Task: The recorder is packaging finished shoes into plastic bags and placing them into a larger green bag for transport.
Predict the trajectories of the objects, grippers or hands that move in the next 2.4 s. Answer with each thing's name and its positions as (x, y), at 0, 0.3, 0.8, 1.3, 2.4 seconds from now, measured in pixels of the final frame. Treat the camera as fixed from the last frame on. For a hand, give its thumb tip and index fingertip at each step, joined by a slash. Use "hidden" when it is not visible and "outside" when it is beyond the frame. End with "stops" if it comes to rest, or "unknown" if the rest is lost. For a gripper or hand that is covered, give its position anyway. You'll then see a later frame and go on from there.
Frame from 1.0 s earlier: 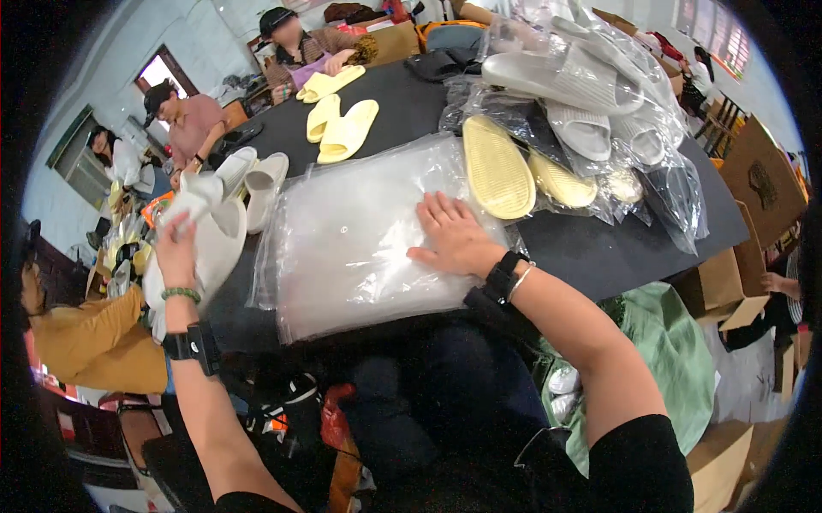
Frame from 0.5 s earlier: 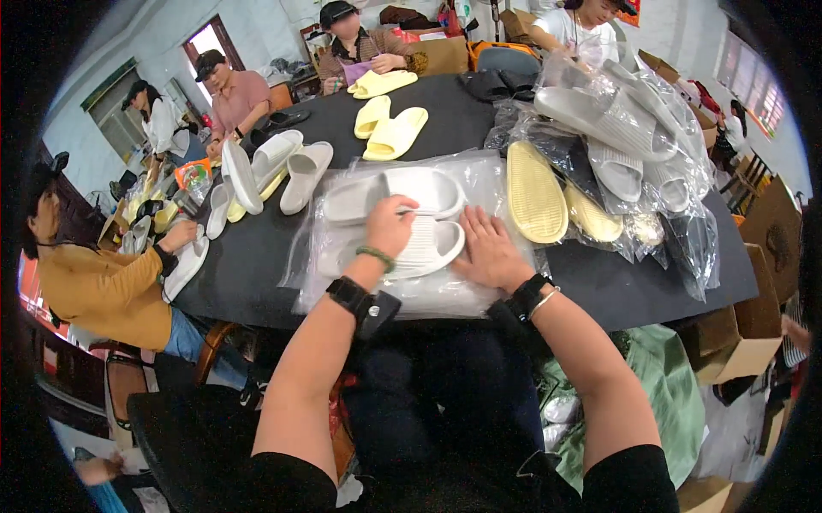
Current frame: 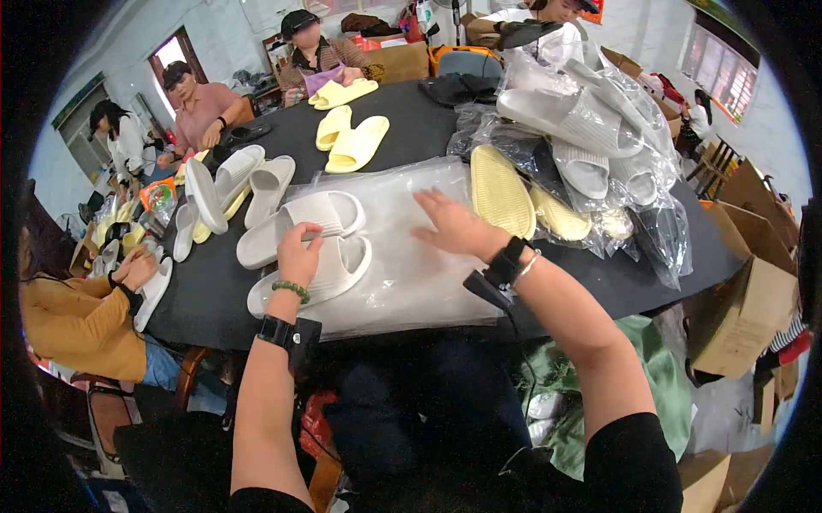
pair of white slippers: (307, 251) (308, 249) (309, 245) (257, 227) (193, 262)
left hand: (319, 241)/(315, 231) (321, 241)/(318, 230) (307, 242)/(308, 229) (269, 210)/(265, 197) (366, 273)/(356, 243)
right hand: (413, 241)/(422, 195) (426, 261)/(431, 208) (420, 288)/(427, 232) (431, 292)/(439, 247) (429, 289)/(434, 249)

